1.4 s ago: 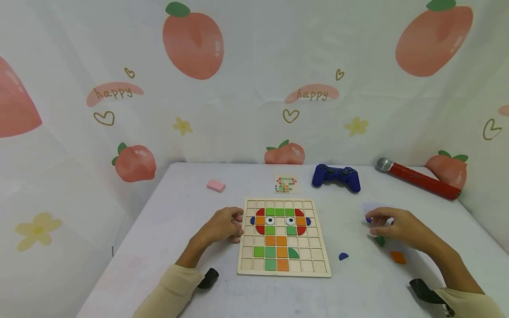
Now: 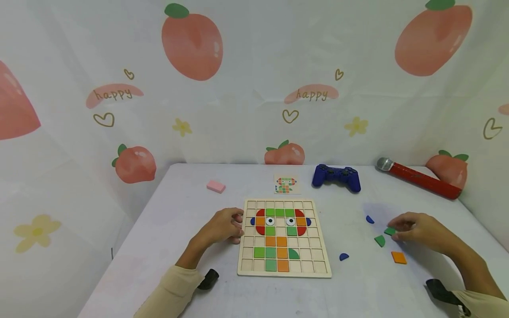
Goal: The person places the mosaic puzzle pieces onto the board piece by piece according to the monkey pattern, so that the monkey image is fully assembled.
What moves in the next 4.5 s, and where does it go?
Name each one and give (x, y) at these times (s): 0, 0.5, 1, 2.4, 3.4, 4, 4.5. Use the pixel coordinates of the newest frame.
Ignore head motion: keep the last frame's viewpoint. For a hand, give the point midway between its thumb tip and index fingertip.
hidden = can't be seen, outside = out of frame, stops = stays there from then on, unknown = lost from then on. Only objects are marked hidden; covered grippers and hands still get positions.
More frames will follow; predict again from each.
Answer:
green quarter-circle puzzle piece: (390, 231) (386, 228) (360, 228) (272, 235) (259, 242) stops
right hand: (390, 233) (386, 231) (359, 232) (270, 240) (256, 247) (260, 245) (295, 239)

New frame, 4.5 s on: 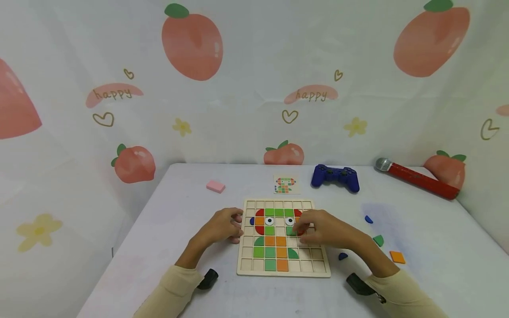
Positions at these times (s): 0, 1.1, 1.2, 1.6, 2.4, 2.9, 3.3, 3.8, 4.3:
orange square puzzle piece: (397, 257) (397, 257) (397, 257) (397, 257) (391, 255) (358, 246) (332, 242) (302, 243) (276, 253)
right hand: (295, 239) (381, 248) (385, 249) (394, 257) (389, 257) (358, 250) (329, 246) (298, 246) (270, 257)

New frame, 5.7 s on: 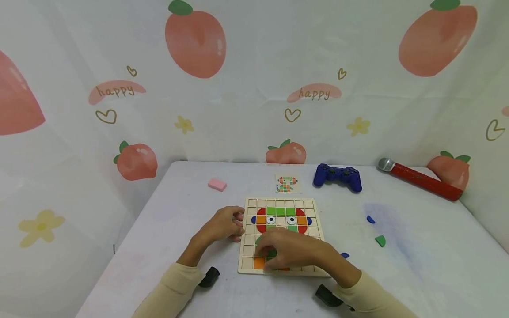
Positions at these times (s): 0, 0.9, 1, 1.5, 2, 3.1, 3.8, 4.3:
green quarter-circle puzzle piece: (381, 240) (381, 240) (381, 240) (381, 240) (382, 241) (382, 244) (365, 243) (332, 245)
right hand: (257, 267) (325, 247) (334, 245) (366, 239) (376, 240) (381, 244) (363, 246) (328, 249)

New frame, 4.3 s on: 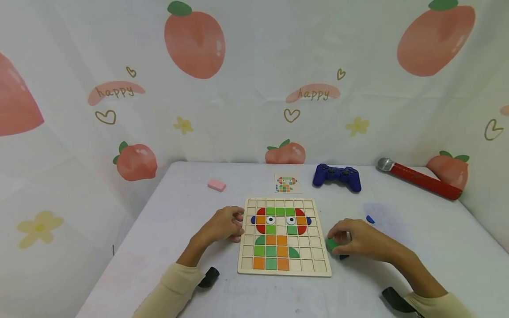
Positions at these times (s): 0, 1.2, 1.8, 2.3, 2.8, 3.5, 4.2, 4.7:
green quarter-circle puzzle piece: (332, 245) (260, 256) (248, 261) stops
right hand: (327, 249) (256, 262) (241, 267) (242, 267) (242, 265) (242, 266) (254, 260) (297, 252)

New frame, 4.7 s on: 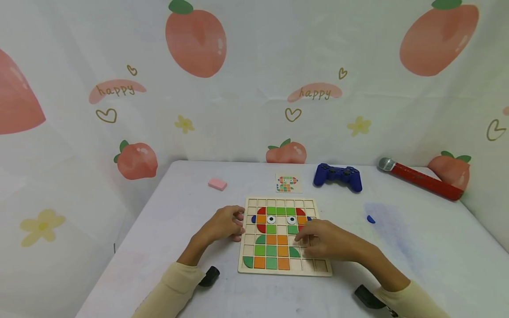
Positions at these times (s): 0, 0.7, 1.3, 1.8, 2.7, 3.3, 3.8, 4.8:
blue semicircle puzzle piece: (344, 255) (344, 255) (345, 256) (347, 258) (347, 256) (325, 244) (292, 240) (252, 249)
right hand: (298, 251) (335, 253) (344, 262) (345, 263) (344, 260) (319, 249) (288, 245) (246, 254)

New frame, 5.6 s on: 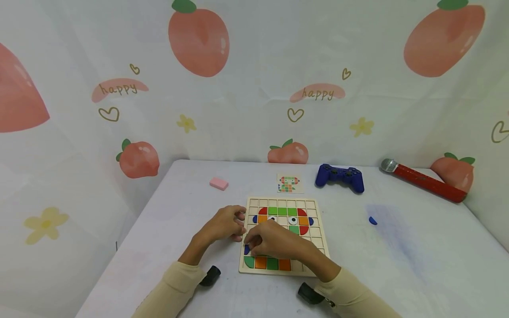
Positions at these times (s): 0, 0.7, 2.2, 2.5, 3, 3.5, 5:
blue semicircle puzzle piece: (372, 221) (372, 221) hidden (372, 219) (371, 223) (370, 223) (351, 215)
right hand: (245, 252) (266, 235) (359, 215) (367, 216) (367, 220) (369, 221) (349, 219)

